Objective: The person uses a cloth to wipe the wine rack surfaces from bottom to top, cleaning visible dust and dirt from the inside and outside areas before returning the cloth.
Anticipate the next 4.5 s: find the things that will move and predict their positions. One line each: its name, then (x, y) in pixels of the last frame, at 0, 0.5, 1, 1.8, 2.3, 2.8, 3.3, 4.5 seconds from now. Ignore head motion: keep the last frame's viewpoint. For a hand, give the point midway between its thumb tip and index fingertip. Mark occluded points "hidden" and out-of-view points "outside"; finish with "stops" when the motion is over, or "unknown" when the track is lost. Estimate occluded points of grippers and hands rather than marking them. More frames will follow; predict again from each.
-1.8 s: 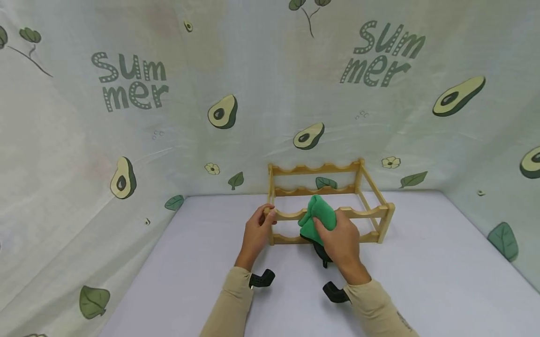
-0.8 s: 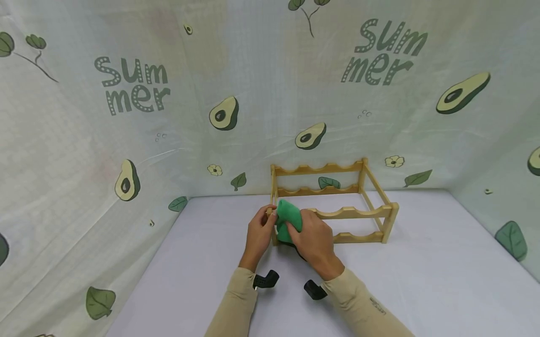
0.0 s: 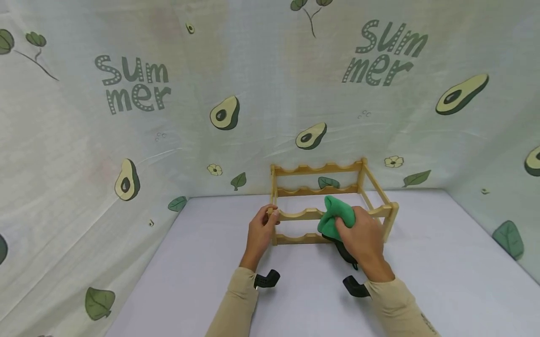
wooden wine rack: (329, 202) (328, 202) (328, 202) (326, 206) (332, 214) (330, 217) stops
green and black cloth: (337, 223) (355, 222) (374, 219) (386, 227) (401, 241) (406, 225) (373, 184) (352, 191)
left hand: (280, 211) (279, 211) (279, 210) (278, 215) (276, 220) (270, 217) stops
right hand: (347, 218) (369, 217) (391, 212) (400, 216) (411, 231) (412, 206) (377, 168) (352, 181)

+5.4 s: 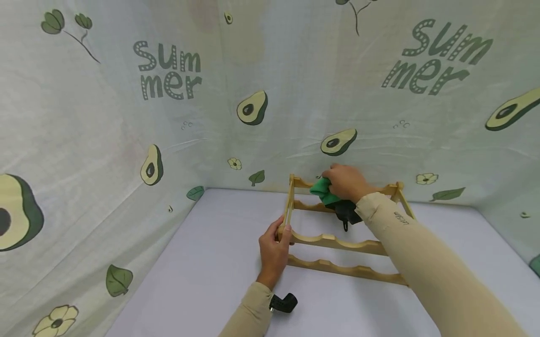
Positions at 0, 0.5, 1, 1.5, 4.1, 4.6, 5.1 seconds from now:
green and black cloth: (332, 198) (303, 194) (309, 191) (339, 197) hidden (368, 231) (357, 226)
right hand: (331, 184) (303, 179) (312, 177) (340, 181) unknown

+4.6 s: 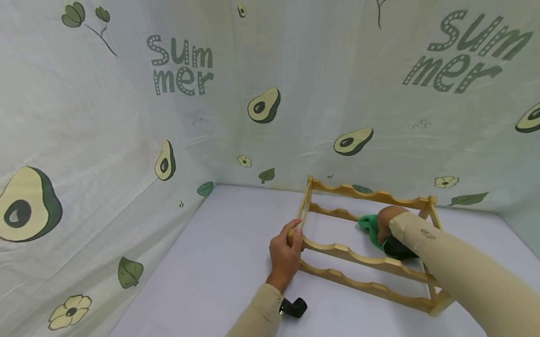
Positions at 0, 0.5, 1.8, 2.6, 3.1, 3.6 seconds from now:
green and black cloth: (381, 235) (370, 230) (309, 219) (353, 227) (384, 230) (383, 229)
right hand: (391, 241) (379, 229) (311, 215) (361, 226) (395, 230) (385, 227)

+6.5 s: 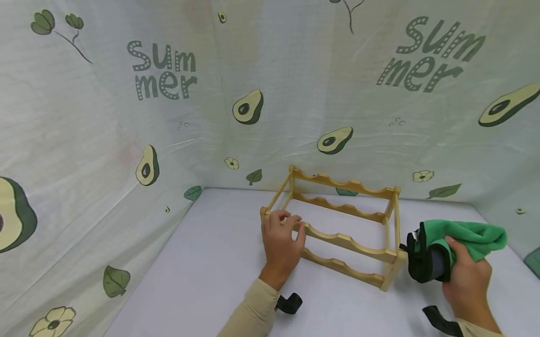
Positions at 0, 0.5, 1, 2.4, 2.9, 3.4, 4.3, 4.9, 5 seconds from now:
wooden wine rack: (335, 224) (335, 225) (335, 225) (345, 235) (349, 229) (335, 227) (313, 222) stops
green and black cloth: hidden hidden (460, 258) (466, 263) (456, 265) (445, 267) (387, 268) (370, 287) (367, 291)
left hand: (303, 223) (356, 251) (380, 267) (363, 299) (345, 284) (314, 268) (275, 240) stops

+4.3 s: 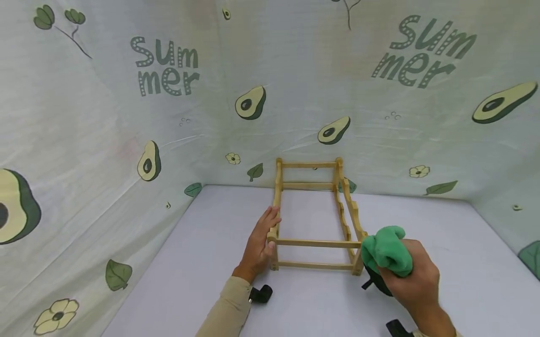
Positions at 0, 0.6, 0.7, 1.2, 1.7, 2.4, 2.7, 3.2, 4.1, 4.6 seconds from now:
green and black cloth: (385, 256) (369, 275) (366, 279) (354, 281) (361, 272) (325, 260) (296, 258) (293, 258) (343, 275) (312, 276)
right hand: (395, 254) (373, 274) (370, 280) (366, 290) (369, 265) (331, 254) (300, 254) (298, 254) (353, 278) (325, 286)

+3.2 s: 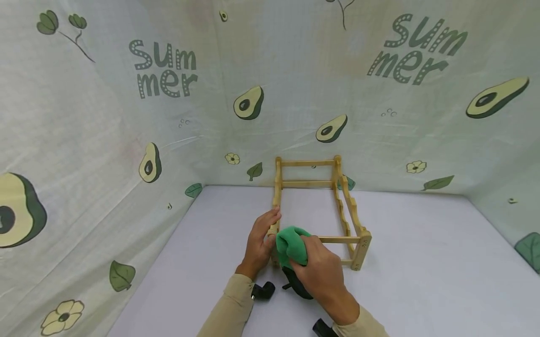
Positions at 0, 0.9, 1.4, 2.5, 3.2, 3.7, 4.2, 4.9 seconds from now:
green and black cloth: (293, 255) (342, 270) (312, 271) (321, 274) (382, 295) (408, 280) (412, 265) (415, 262)
left hand: (278, 229) (281, 231) (281, 231) (279, 231) (279, 228) (323, 234) (363, 241) (367, 246)
right hand: (298, 251) (352, 272) (325, 281) (326, 275) (372, 290) (410, 275) (417, 260) (422, 256)

